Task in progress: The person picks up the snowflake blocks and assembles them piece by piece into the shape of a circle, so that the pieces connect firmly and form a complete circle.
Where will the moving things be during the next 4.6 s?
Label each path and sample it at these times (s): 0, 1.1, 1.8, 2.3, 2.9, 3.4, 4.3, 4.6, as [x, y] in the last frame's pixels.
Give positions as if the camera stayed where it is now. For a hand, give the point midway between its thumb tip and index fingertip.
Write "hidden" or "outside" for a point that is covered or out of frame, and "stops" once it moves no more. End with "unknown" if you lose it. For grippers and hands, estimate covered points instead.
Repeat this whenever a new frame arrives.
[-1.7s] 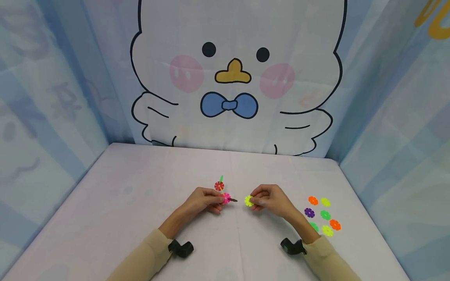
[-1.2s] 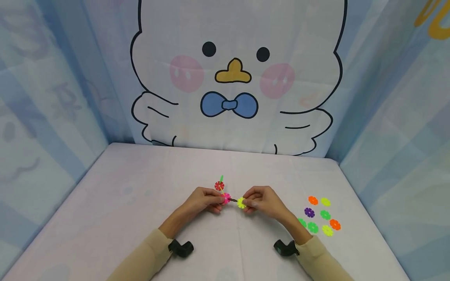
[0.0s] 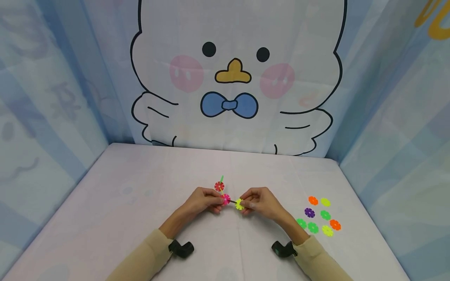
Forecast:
chain of snowflake blocks with red and pink pieces: [226, 199] [224, 199] [225, 197] [225, 192] [224, 190] stops
yellow snowflake block: [240, 205] [238, 206] [235, 206] [233, 205] [229, 204] stops
right hand: [242, 202] [240, 203] [239, 204] [237, 203] [235, 203] [271, 195] [315, 200] [315, 199]

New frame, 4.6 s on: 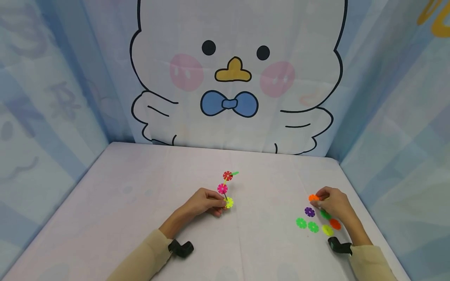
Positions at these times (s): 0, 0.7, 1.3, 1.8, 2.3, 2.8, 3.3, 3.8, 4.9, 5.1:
orange snowflake block: [314, 198] [287, 195] [249, 200] [237, 205] [236, 205] stops
right hand: [316, 199] [289, 194] [253, 200] [241, 205] [238, 208] [237, 208] [235, 207] [233, 205] [276, 206] [292, 209]

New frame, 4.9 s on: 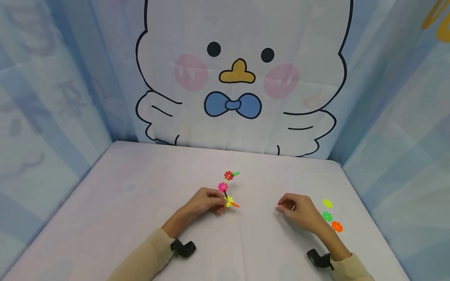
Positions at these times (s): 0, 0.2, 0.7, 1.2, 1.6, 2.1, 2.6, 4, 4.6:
purple snowflake block: hidden hidden [311, 213] [309, 214] [286, 212] [258, 210] [243, 209] [241, 209] [240, 208]
right hand: [278, 207] [294, 211] [309, 214] [309, 212] [287, 210] [260, 208] [245, 207] stops

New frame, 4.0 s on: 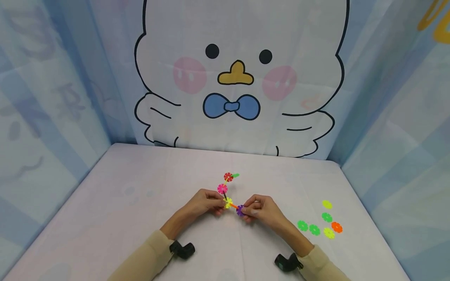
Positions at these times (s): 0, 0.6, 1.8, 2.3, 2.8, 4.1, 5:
chain of snowflake blocks with red and pink pieces: [222, 189] [221, 189] [230, 178] stops
yellow snowflake block: [229, 203] [227, 202] [226, 192] stops
orange snowflake block: [234, 206] [233, 206] [229, 198] stops
purple snowflake block: [240, 211] [239, 210] [233, 205] stops
yellow snowflake block: [327, 205] [327, 205] [327, 205] [327, 205] [327, 205] [328, 202] [287, 199]
right hand: [244, 207] [243, 207] [238, 204] [236, 204] [267, 199] [329, 202] [288, 196]

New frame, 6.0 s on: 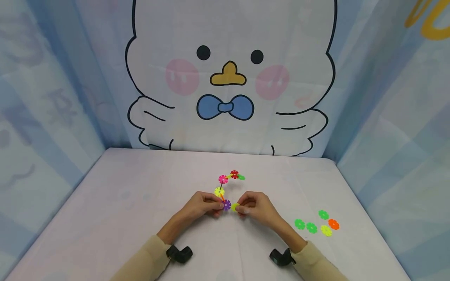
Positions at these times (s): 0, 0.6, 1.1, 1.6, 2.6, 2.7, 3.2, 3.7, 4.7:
green snowflake block: [300, 224] [300, 224] [300, 224] [300, 224] [300, 224] [300, 224] [300, 224] [300, 224] [287, 218]
right hand: [238, 207] [236, 209] [235, 208] [235, 208] [233, 210] [233, 209] [250, 204] [290, 218] [288, 216]

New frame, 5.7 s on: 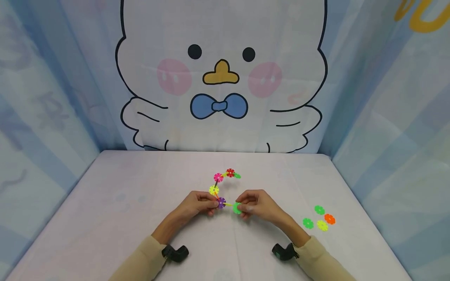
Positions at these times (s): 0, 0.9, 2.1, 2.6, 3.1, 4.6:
chain of snowflake blocks with red and pink pieces: [219, 177] [218, 178] [220, 177] [226, 175] [235, 175] [233, 172]
yellow snowflake block: [214, 190] [213, 191] [214, 190] [219, 186] [224, 181] [222, 180]
orange snowflake block: [217, 197] [216, 197] [216, 196] [219, 193] [222, 187] [220, 186]
purple snowflake block: [221, 203] [220, 203] [220, 203] [221, 200] [221, 194] [219, 193]
green snowflake block: [237, 208] [234, 208] [232, 210] [232, 210] [229, 208] [227, 206]
left hand: [220, 203] [220, 204] [219, 203] [221, 202] [228, 209] [226, 207]
right hand: [239, 205] [236, 205] [235, 208] [236, 209] [234, 208] [319, 210]

